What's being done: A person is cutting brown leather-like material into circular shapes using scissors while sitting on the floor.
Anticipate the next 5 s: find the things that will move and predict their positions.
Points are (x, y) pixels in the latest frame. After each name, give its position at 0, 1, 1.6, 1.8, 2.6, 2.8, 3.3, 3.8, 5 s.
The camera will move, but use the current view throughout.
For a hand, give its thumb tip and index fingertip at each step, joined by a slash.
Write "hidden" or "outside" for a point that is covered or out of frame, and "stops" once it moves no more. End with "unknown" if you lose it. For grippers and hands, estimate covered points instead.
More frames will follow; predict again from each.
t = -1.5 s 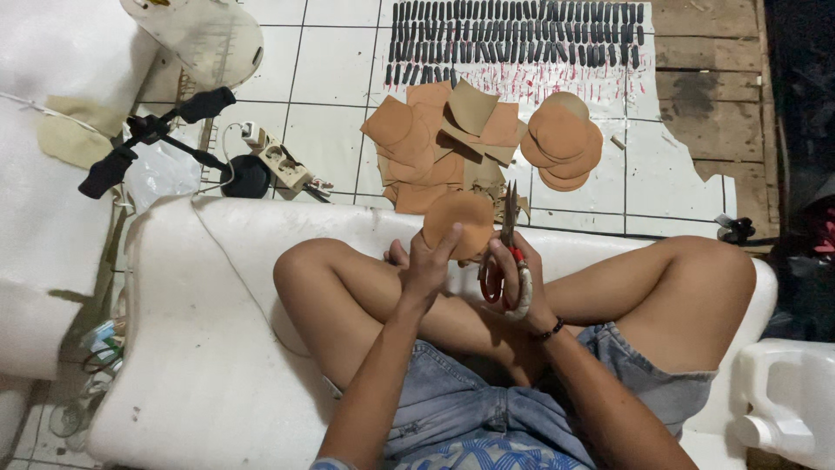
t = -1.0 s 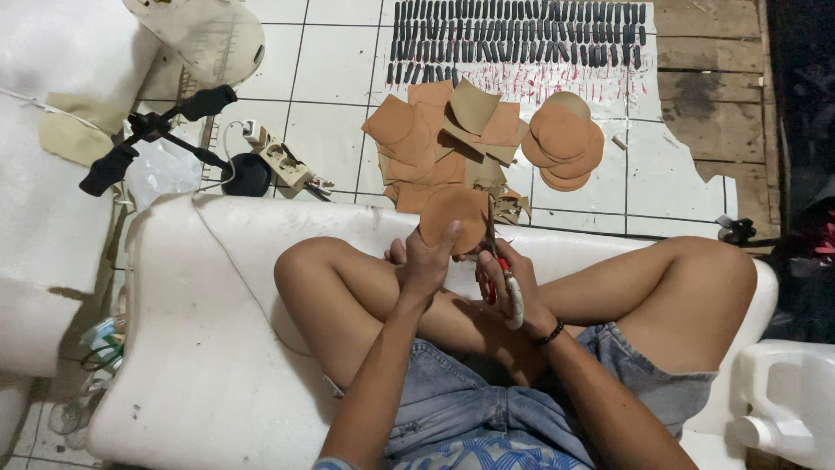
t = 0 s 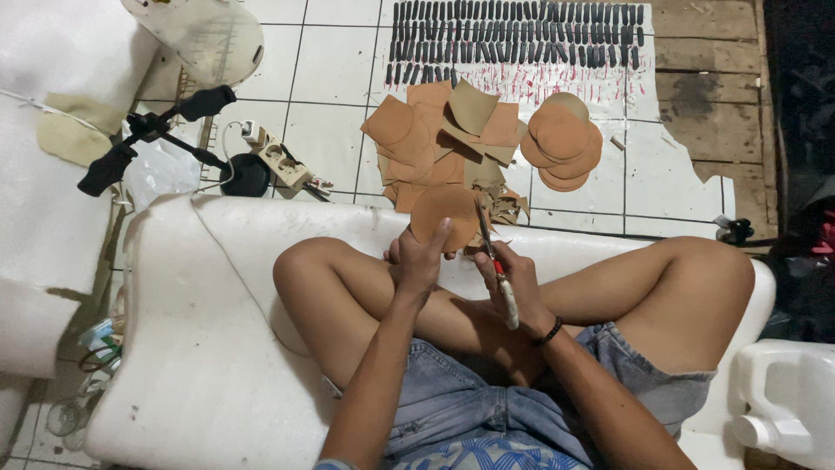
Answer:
left hand: (448, 217)/(445, 221) (470, 232)/(465, 222) (456, 232)/(451, 230) (464, 232)/(456, 245) (459, 227)/(455, 230) (456, 222)/(454, 234) (466, 235)/(463, 222) (463, 235)/(457, 221) (457, 220)/(441, 220)

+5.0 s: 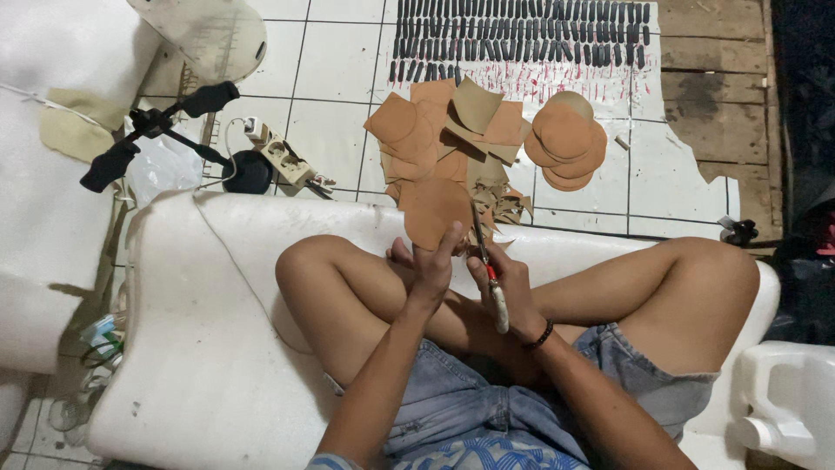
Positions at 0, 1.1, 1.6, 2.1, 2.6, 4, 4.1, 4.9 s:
red-handled scissors: (488, 265) (498, 258) (498, 258) (499, 257) (499, 258) (498, 258) (498, 258) (520, 244)
round brown leather piece: (438, 214) (449, 218) (446, 218) (449, 220) (446, 217) (446, 218) (444, 218) (474, 229)
left hand: (460, 219)/(444, 218) (471, 236)/(461, 215) (469, 232)/(454, 214) (472, 235)/(457, 221) (462, 231)/(446, 223) (457, 231)/(437, 232) (459, 230)/(441, 228) (474, 232)/(475, 230)
right hand: (470, 256)/(470, 256) (483, 251)/(476, 258) (482, 252)/(474, 257) (485, 252)/(478, 254) (481, 249)/(479, 254) (480, 249)/(481, 254) (479, 251)/(481, 254) (504, 240)/(502, 257)

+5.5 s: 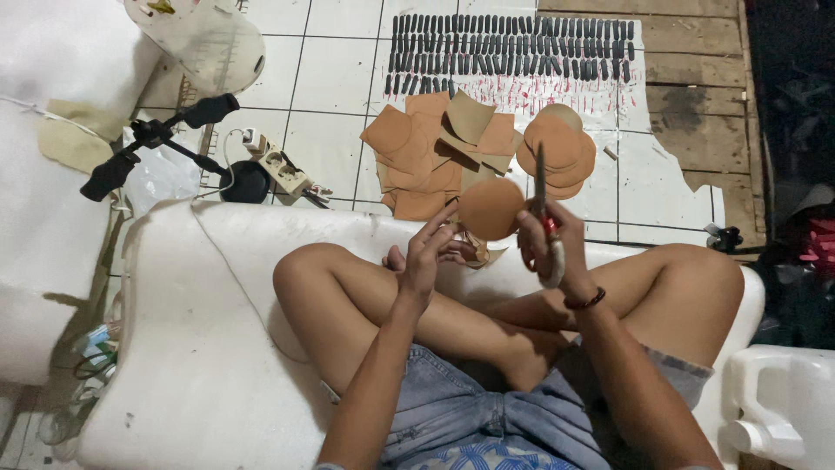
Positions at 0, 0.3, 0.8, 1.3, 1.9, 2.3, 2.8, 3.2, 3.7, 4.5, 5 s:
red-handled scissors: (544, 219) (605, 191) (587, 209) (565, 224) (553, 227) (540, 226) (558, 234) (557, 254) (529, 260) (524, 259) (520, 264)
round brown leather piece: (492, 209) (561, 145) stops
squarish brown leather piece: (419, 205) (419, 205) (419, 205) (424, 205) (437, 173) (484, 228) (498, 255) (495, 265) (482, 262) (469, 262) (464, 260)
left hand: (450, 230)/(454, 204) (448, 235)/(452, 210) (429, 208)/(427, 192) (422, 197)/(416, 179) (428, 191)/(422, 174) (457, 225)/(462, 220) (483, 244)/(459, 210) (488, 261)/(477, 226) (486, 244)/(442, 244) (471, 243)/(462, 254) (467, 240)/(460, 258)
right hand: (517, 217)/(521, 220) (590, 185)/(588, 194) (566, 201)/(564, 220) (547, 216)/(543, 223) (536, 217)/(532, 224) (536, 210)/(521, 216) (521, 243)/(532, 210) (519, 260)/(530, 229) (501, 273)/(503, 245) (500, 257)/(505, 252) (500, 266)/(496, 259)

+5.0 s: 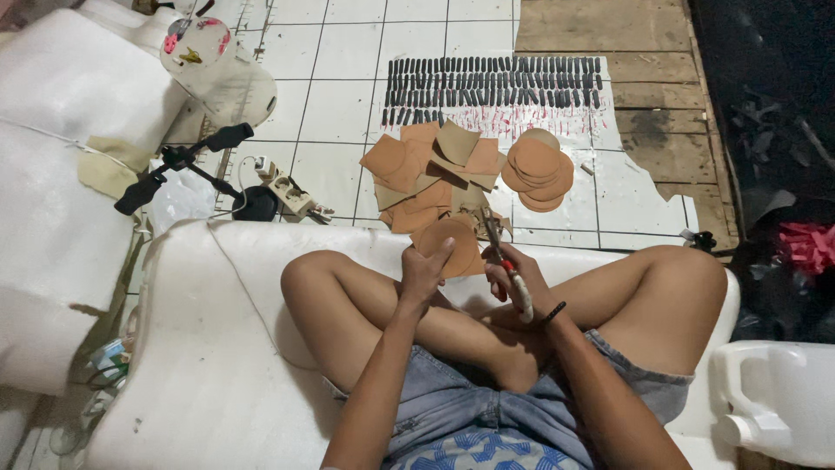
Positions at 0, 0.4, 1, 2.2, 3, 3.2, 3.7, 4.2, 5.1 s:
red-handled scissors: (504, 262) (494, 275) (495, 277) (484, 276) (490, 271) stops
left hand: (454, 239)/(448, 256) (454, 240)/(451, 253) (454, 239)/(448, 252) (455, 242)/(441, 228) (459, 242)/(444, 253) (474, 241)/(445, 240) (466, 235)/(460, 253) (468, 244)/(462, 265) (465, 238)/(456, 253)
right hand: (485, 264)/(482, 259) (479, 279)/(481, 272) (480, 276)/(484, 273) (470, 275)/(472, 272) (479, 276)/(477, 271) stops

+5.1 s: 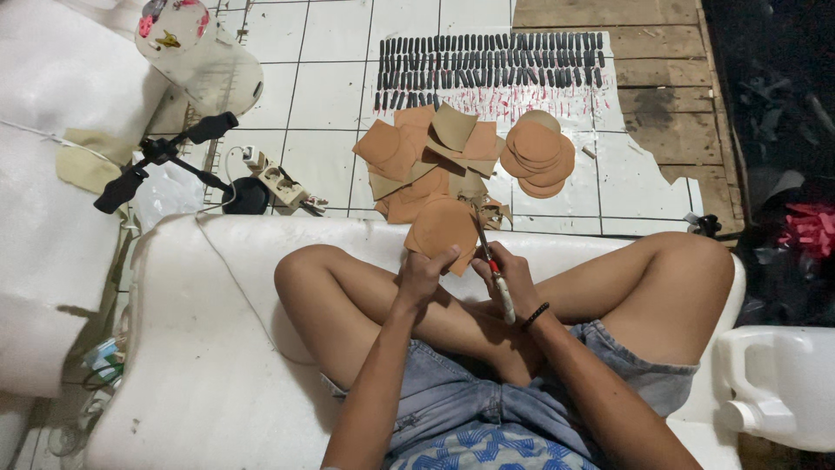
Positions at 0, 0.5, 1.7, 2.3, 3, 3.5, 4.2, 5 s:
red-handled scissors: (491, 262) (489, 264) (490, 264) (494, 263) (495, 265) (513, 245) (501, 251) (489, 262)
squarish brown leather piece: (441, 231) (437, 226) (436, 227) (442, 228) (438, 229) (467, 244) (448, 231) (446, 230)
left hand: (462, 229)/(452, 244) (452, 234)/(444, 230) (444, 231)/(443, 226) (452, 231)/(451, 246) (446, 231)/(448, 227) (459, 250)/(451, 242) (457, 241)/(452, 258) (457, 227)/(438, 242)
right hand: (475, 261)/(478, 257) (474, 263)/(477, 260) (474, 260)/(478, 258) (477, 260)/(480, 257) (481, 260)/(484, 261) (496, 242)/(499, 255) (484, 241)/(478, 244) (470, 255)/(468, 267)

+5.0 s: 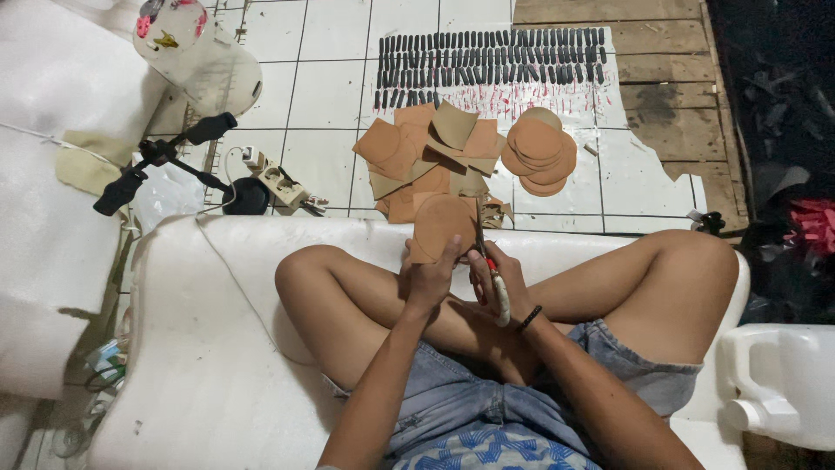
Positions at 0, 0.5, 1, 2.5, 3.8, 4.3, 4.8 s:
left hand: (457, 226)/(438, 241) (450, 233)/(439, 230) (444, 233)/(444, 239) (449, 226)/(443, 232) stops

